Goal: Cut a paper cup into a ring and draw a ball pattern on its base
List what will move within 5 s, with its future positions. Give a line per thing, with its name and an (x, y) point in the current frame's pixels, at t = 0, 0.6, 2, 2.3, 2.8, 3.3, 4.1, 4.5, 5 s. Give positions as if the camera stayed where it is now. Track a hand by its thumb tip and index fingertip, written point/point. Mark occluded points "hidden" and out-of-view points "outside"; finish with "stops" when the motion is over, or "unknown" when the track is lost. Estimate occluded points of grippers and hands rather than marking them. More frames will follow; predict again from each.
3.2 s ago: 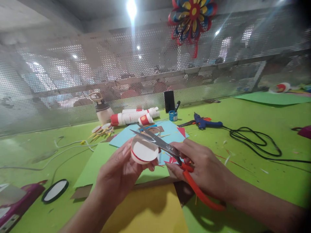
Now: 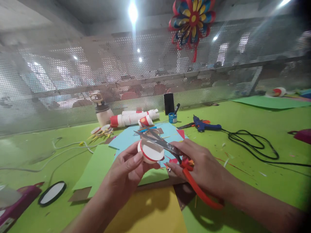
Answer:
white paper cup base with red rim: (151, 150) (152, 153) (151, 158) (148, 158) (150, 164) (147, 163) (145, 166) (147, 156) (150, 151)
large scissors with red and yellow handles: (182, 160) (182, 160) (183, 162) (183, 164) (184, 165) (183, 166) (185, 168) (184, 164) (183, 160)
left hand: (146, 152)/(154, 144) (145, 154)/(157, 148) (140, 153)/(159, 155) (139, 150)/(157, 155) (138, 154)/(158, 164) (137, 151)/(156, 164) (133, 151)/(154, 169) (139, 146)/(157, 152) (140, 148)/(156, 146)
right hand: (171, 164)/(169, 148) (170, 164)/(168, 145) (170, 167)/(166, 147) (171, 168)/(167, 150) (171, 170)/(166, 151) (171, 170)/(166, 152) (174, 172)/(168, 158) (173, 167)/(167, 153) (172, 163)/(169, 150)

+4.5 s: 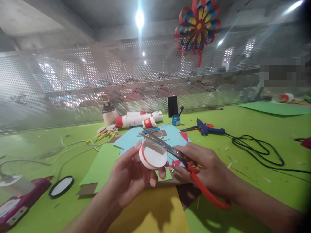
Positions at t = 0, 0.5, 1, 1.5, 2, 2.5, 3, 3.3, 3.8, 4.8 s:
white paper cup base with red rim: (153, 154) (156, 150) (153, 150) (151, 150) (154, 149) (154, 146) (152, 147) (150, 147) (149, 143) (158, 150)
large scissors with red and yellow handles: (188, 164) (186, 161) (188, 164) (188, 161) (188, 150) (187, 152) (186, 153) (186, 154) (184, 154) (183, 161)
left hand: (146, 145)/(162, 151) (147, 146)/(161, 145) (144, 144)/(162, 148) (144, 145)/(161, 151) (146, 143)/(156, 141) (161, 155)/(154, 136) (150, 143)/(154, 140) (145, 142)/(155, 147) (142, 139)/(151, 140) (150, 147)/(154, 142)
right hand: (177, 167)/(171, 153) (176, 163)/(173, 150) (178, 164)/(172, 152) (177, 162)/(173, 151) (177, 155)/(176, 147) (176, 156)/(174, 148) (175, 157)/(172, 150) (174, 159)/(172, 150) (178, 160)/(173, 153) (173, 170)/(172, 150)

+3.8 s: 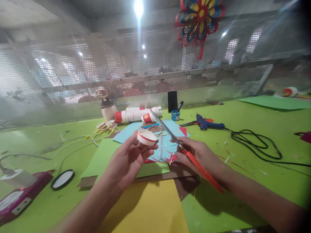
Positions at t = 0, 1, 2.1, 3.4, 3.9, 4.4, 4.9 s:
white paper cup base with red rim: (147, 137) (155, 144) (151, 146) (151, 150) (152, 143) stops
large scissors with red and yellow handles: (182, 148) (181, 155) (183, 157) (184, 158) (182, 153) stops
left hand: (139, 133)/(149, 134) (148, 141)/(152, 136) (145, 140)/(155, 139) (145, 141)/(154, 143) (146, 136)/(155, 136) (152, 144)/(156, 134) (148, 141)/(156, 134)
right hand: (175, 153)/(171, 147) (171, 163)/(171, 144) (171, 164)/(170, 145) (171, 165)/(169, 148) (170, 159)/(172, 148) stops

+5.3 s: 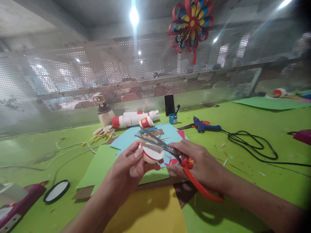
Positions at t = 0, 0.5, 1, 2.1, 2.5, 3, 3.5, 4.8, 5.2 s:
left hand: (145, 149)/(155, 140) (142, 146)/(154, 138) (144, 149)/(158, 151) (144, 149)/(158, 157) (146, 145)/(153, 139) (148, 148)/(153, 140) (147, 147)/(156, 143) (142, 144)/(152, 147) (140, 143)/(150, 147)
right hand: (169, 167)/(167, 149) (170, 167)/(170, 158) (170, 167)/(167, 150) (171, 168)/(168, 152) (170, 161)/(170, 147) (170, 162)/(169, 147) (171, 163)/(169, 147) (170, 164)/(168, 149) (171, 165)/(169, 151)

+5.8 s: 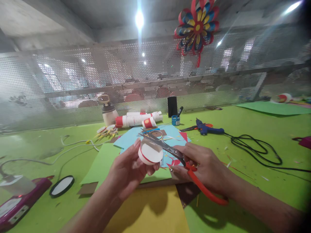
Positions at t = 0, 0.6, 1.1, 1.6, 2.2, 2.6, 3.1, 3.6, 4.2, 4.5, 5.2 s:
white paper cup base with red rim: (151, 151) (148, 151) (146, 150) (149, 149) (151, 145) (155, 151) (165, 159) (156, 155) (154, 153) (159, 161) (164, 172)
large scissors with red and yellow handles: (186, 162) (185, 163) (185, 163) (189, 149) (189, 148) (189, 151) (193, 154) (188, 150) stops
left hand: (146, 142)/(155, 147) (144, 142)/(154, 143) (140, 138)/(152, 148) (143, 139)/(154, 143) (155, 150)/(154, 137) (162, 158)/(160, 140) (171, 166)/(165, 143) (161, 158)/(157, 144) (162, 155)/(157, 143) (167, 164)/(163, 150) (168, 179)/(164, 175)
right hand: (175, 167)/(173, 155) (175, 167)/(171, 154) (175, 167)/(173, 158) (178, 149)/(180, 148) (189, 147)/(192, 145) (183, 141)/(181, 139) (183, 141)/(181, 144) (178, 147)/(177, 150) (177, 165)/(176, 162) (184, 169)/(176, 169) (167, 144)/(166, 140)

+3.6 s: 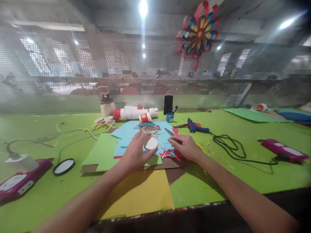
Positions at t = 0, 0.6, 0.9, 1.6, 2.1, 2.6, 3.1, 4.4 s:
white paper cup base with red rim: (151, 144) (149, 143) (153, 149) (156, 158) (157, 159) (156, 156) (156, 157) (159, 152)
left hand: (156, 147)/(152, 135) (156, 144)/(152, 134) (160, 152)/(157, 141) (159, 163)/(156, 160) (156, 163)/(154, 163) (157, 161)/(154, 160) (155, 162)/(155, 161) (161, 159)/(162, 141)
right hand: (170, 139)/(168, 142) (168, 153)/(167, 152) (172, 157)/(166, 157) (161, 137)/(160, 134) (158, 141)/(157, 138) (160, 130)/(160, 128) (179, 115)/(180, 112) (163, 149)/(160, 148)

